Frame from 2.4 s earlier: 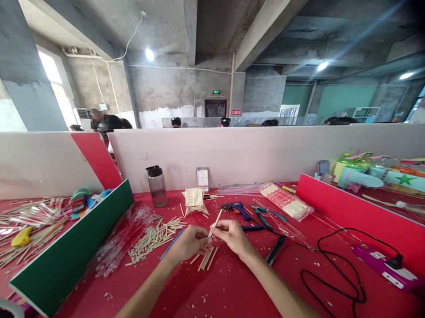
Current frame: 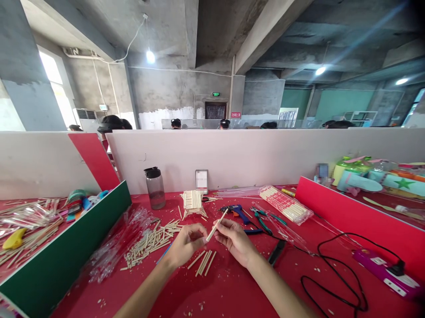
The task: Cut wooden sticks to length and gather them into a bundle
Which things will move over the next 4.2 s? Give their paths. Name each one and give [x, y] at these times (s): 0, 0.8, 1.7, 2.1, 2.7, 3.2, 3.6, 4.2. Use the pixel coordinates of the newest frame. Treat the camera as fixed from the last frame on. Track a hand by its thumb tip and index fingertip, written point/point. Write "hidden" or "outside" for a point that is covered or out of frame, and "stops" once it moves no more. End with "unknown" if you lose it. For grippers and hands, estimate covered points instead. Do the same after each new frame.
wooden stick: [217, 225] [214, 225] [214, 226] [213, 226] [207, 223] [201, 221] [201, 220] [201, 226]
blue-handled cutters: [253, 231] [253, 231] [253, 231] [253, 231] [232, 236] [229, 229] [221, 229] [216, 229]
right hand: [217, 225]/[215, 224] [210, 229]/[209, 229] [209, 230]/[209, 231] [208, 231]/[209, 233] [229, 250]/[231, 229] [232, 237]/[233, 226] [223, 231]/[221, 232] [219, 233]/[221, 243]

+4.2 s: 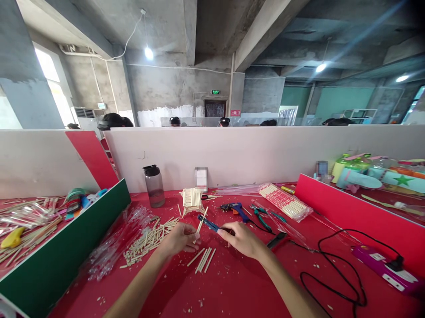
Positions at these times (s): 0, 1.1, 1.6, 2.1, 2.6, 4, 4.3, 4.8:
wooden stick: [201, 223] [201, 226] [200, 226] [202, 225] [203, 225] [195, 235] [195, 236] [187, 232]
blue-handled cutters: [216, 227] [211, 231] [209, 231] [209, 230] [216, 223] [206, 235] [206, 235] [218, 225]
right hand: [219, 230]/[220, 241] [215, 233]/[221, 246] [213, 232]/[222, 246] [212, 233]/[221, 244] [220, 227]/[226, 236] [211, 236]/[216, 240] [210, 236]/[217, 241] [219, 228]/[227, 229]

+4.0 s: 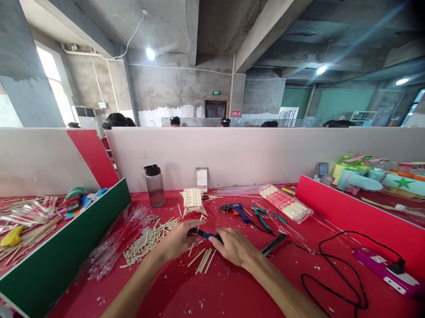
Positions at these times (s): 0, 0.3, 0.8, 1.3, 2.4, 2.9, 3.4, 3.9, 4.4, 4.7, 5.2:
wooden stick: [196, 235] [195, 236] [188, 232] [196, 244] [198, 247] [200, 240] [200, 244] [202, 243] [213, 233] [216, 233] [216, 240]
blue-handled cutters: [207, 235] [207, 235] [219, 225] [223, 227] [233, 224] stops
left hand: [197, 238]/[206, 224] [199, 238]/[206, 224] [191, 227]/[198, 217] [193, 241]/[205, 239] [187, 247]/[193, 245] [201, 237]/[202, 237] [205, 233]/[208, 234] [209, 228]/[205, 233] [202, 257]/[208, 236] [202, 281]/[215, 249] [198, 285]/[213, 249]
right hand: [211, 236]/[216, 241] [211, 236]/[217, 242] [220, 228]/[228, 229] [220, 232]/[228, 220] [207, 244]/[203, 245] [205, 232]/[204, 231] [204, 233]/[209, 230] [203, 234]/[207, 229] [212, 227]/[213, 222] [215, 227]/[214, 222] [215, 234]/[213, 228]

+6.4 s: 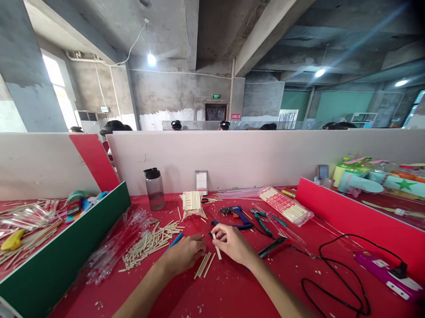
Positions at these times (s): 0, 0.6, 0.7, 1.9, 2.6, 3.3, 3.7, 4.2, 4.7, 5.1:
wooden stick: [217, 247] [218, 248] [218, 252] [218, 259] [217, 257] [210, 244] [210, 246] stops
bunch of short wooden sticks: [203, 265] [203, 265] [203, 265] [204, 264] [202, 262] [206, 245] [207, 247] stops
left hand: [202, 251]/[204, 257] [193, 285]/[208, 252] [192, 286]/[209, 251] [209, 289]/[217, 256] [206, 286]/[212, 255] [208, 261]/[214, 230] [210, 258]/[217, 233] [212, 259]/[218, 230] [212, 260]/[217, 230] [210, 262]/[214, 228]
right hand: [215, 242]/[212, 235] [215, 242]/[212, 237] [216, 246]/[213, 241] [214, 252]/[210, 240] [214, 250]/[210, 238] [207, 236]/[210, 230] stops

